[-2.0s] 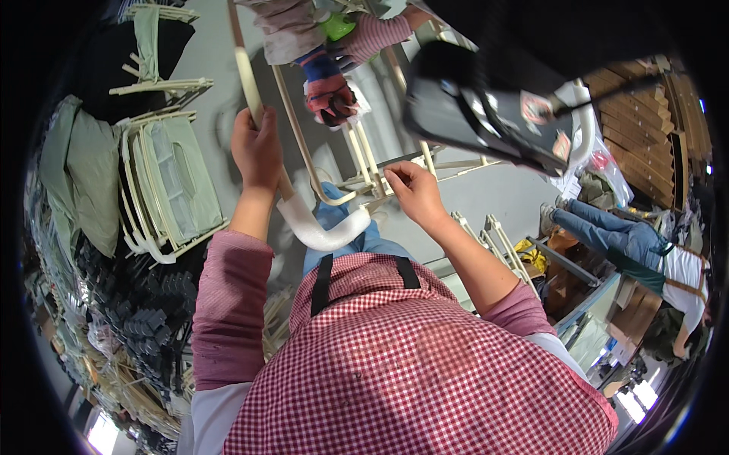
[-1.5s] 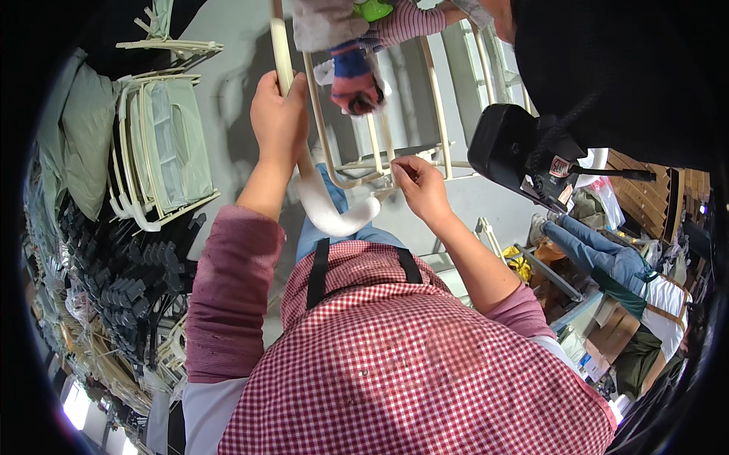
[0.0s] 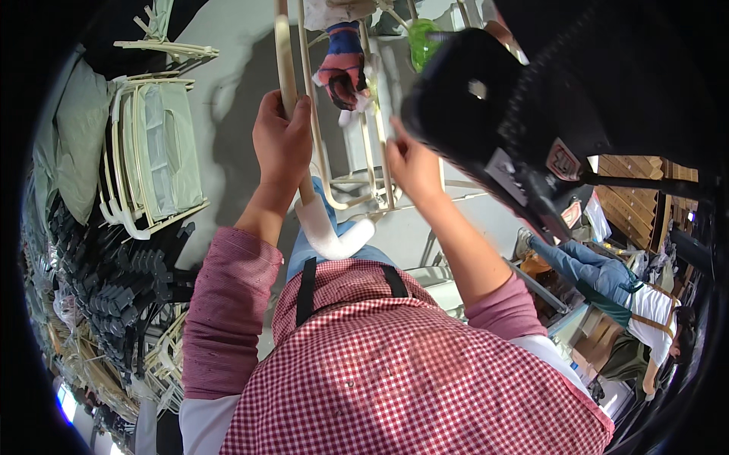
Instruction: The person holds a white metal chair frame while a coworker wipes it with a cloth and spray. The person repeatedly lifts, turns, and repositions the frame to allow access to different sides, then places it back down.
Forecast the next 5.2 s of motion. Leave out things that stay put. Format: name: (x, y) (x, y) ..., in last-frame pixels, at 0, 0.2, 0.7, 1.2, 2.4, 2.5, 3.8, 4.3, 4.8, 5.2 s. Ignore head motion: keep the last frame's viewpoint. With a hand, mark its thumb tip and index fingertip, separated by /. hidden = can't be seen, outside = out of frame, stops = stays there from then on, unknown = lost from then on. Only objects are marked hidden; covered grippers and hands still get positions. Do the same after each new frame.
white metal folding chair frame: (416, 91) (416, 95) (437, 98) (435, 106) (435, 102) (434, 101) (435, 93) (434, 93) (432, 99) (427, 113)
left hand: (307, 99)/(294, 97) (301, 101)/(295, 100) (301, 105)/(291, 95) (283, 95)/(281, 110) (296, 95)/(290, 95) (297, 96)/(290, 95) (297, 95)/(289, 97) (298, 94)/(291, 96) (290, 91)/(286, 97) (288, 90)/(284, 98)
right hand: (390, 151)/(395, 124) (388, 187)/(388, 164) (392, 209)/(389, 190) (394, 218)/(391, 204) (491, 95)/(500, 85) (492, 97)/(501, 87) (503, 98)/(505, 89) (475, 153)/(469, 147) (403, 234)/(399, 228) (393, 242)/(389, 238)

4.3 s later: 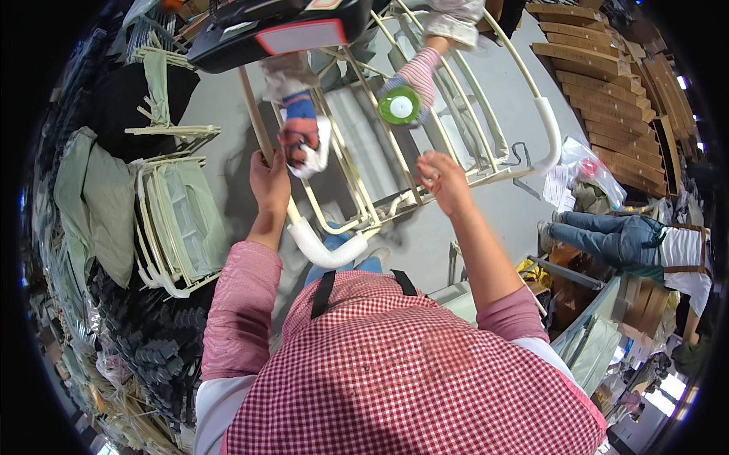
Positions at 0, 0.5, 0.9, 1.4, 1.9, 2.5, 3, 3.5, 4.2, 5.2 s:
white metal folding chair frame: (382, 119) (385, 125) (385, 138) (383, 132) (376, 140) (374, 140) (370, 141) (376, 138) (383, 141) (393, 141)
right hand: (430, 155)/(427, 153) (396, 245)/(394, 241) (390, 254)/(388, 252) (400, 255)/(398, 253) (406, 255)/(404, 253) (401, 258)/(399, 257) (395, 257)/(393, 258) (400, 233)/(401, 228) (406, 172)/(396, 147) (411, 193)/(409, 186)

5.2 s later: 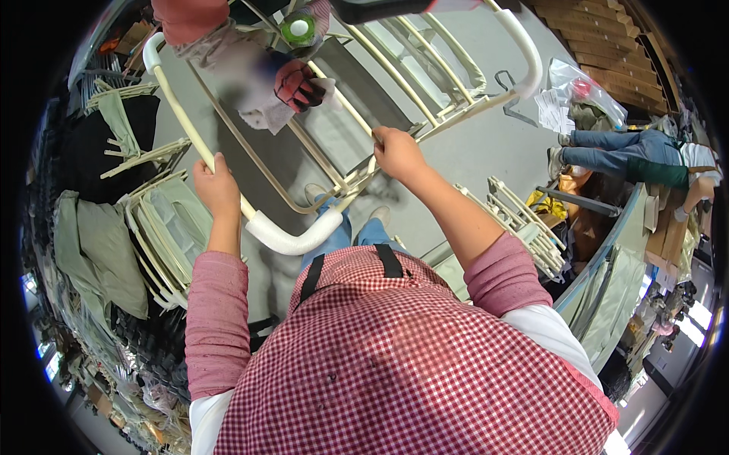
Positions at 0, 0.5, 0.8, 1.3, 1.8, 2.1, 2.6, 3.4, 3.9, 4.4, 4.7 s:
white metal folding chair frame: (342, 97) (342, 103) (346, 105) (342, 105) (334, 97) (338, 94) (344, 82) (333, 75) stops
left hand: (218, 153)/(217, 161) (214, 154)/(213, 162) (213, 155)/(211, 161) (214, 155)/(211, 160) (218, 155)/(214, 162) (225, 150)/(217, 156) (266, 203)/(278, 198) (249, 242)/(266, 231) (251, 240)/(267, 237) (256, 229)/(270, 227) (257, 229)/(271, 226)
right hand: (379, 146)/(376, 139) (377, 147)/(378, 146) (375, 146)/(377, 146) (374, 147)/(377, 148) (377, 147)/(380, 146) (400, 164)/(400, 152) (464, 188)/(470, 196) (509, 49)/(517, 48) (512, 45)/(519, 41) (518, 42)/(525, 34) (519, 41)/(525, 32)

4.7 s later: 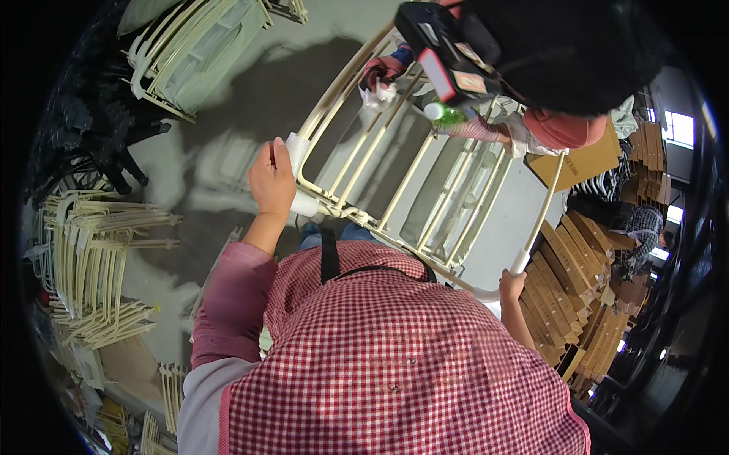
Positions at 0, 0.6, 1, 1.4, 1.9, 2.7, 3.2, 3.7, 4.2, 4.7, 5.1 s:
white metal folding chair frame: (424, 154) (429, 162) (426, 161) (434, 160) (436, 155) (437, 157) (419, 159) (414, 160) (417, 160) (433, 166) (426, 167)
left hand: (279, 142)/(282, 154) (277, 139)/(281, 153) (275, 139)/(278, 154) (275, 139)/(276, 155) (275, 140)/(276, 154) (270, 142)/(274, 155) (348, 186)/(358, 164) (354, 176)/(363, 150) (320, 151)/(314, 125) (303, 135)/(288, 133) (306, 134)/(288, 133)

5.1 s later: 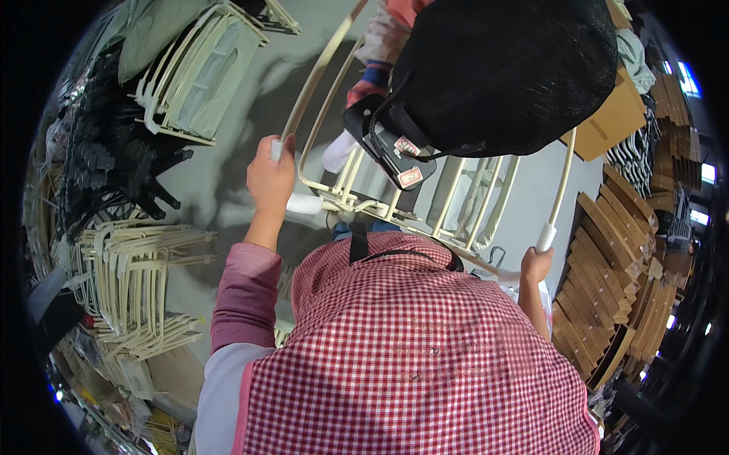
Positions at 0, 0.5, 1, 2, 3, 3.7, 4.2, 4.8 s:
white metal folding chair frame: (424, 148) (421, 145) (431, 147) (445, 127) (439, 127) (454, 117) stops
left hand: (291, 139)/(278, 141) (297, 139)/(282, 141) (298, 138)/(284, 142) (279, 142)/(268, 141) (339, 153)/(348, 135) (286, 142)/(276, 144) (284, 140)/(276, 144) (290, 141)/(282, 144)
right hand: (534, 249)/(543, 250) (537, 248)/(547, 249) (536, 247)/(546, 248) (524, 244)/(530, 246) (524, 250)/(521, 249) stops

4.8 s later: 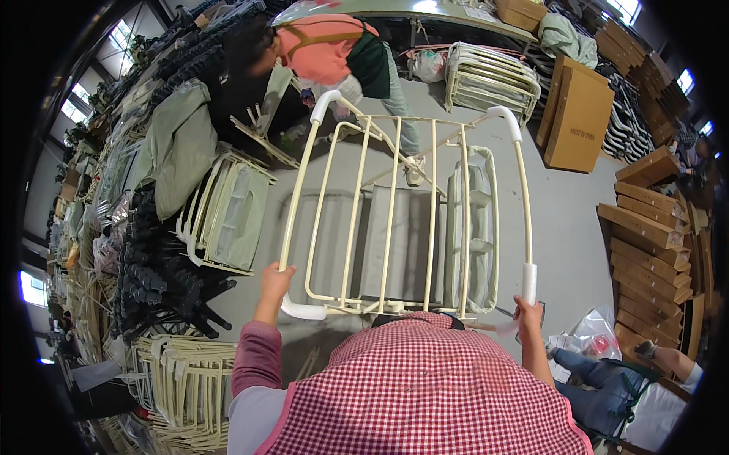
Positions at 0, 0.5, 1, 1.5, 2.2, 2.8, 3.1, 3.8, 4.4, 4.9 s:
white metal folding chair frame: (404, 210) (407, 211) (409, 212) (433, 199) (445, 204) (457, 190) (450, 184) (490, 169) (526, 160) (536, 158)
left hand: (294, 267)/(290, 271) (294, 268)/(290, 271) (290, 267)/(286, 270) (252, 249)/(249, 245) (255, 227)/(254, 219) (286, 220)/(283, 206) (307, 230)/(304, 213) (389, 228)/(385, 209) (416, 203)/(413, 181) (515, 196)/(509, 196)
right hand: (517, 298)/(520, 301) (516, 298)/(519, 303) (513, 298)/(516, 302) (540, 288)/(542, 288) (555, 287)/(558, 287) (553, 275)/(556, 278) (544, 263)/(549, 261) (584, 237)/(588, 237) (574, 220)/(567, 224) (577, 203)/(557, 203)

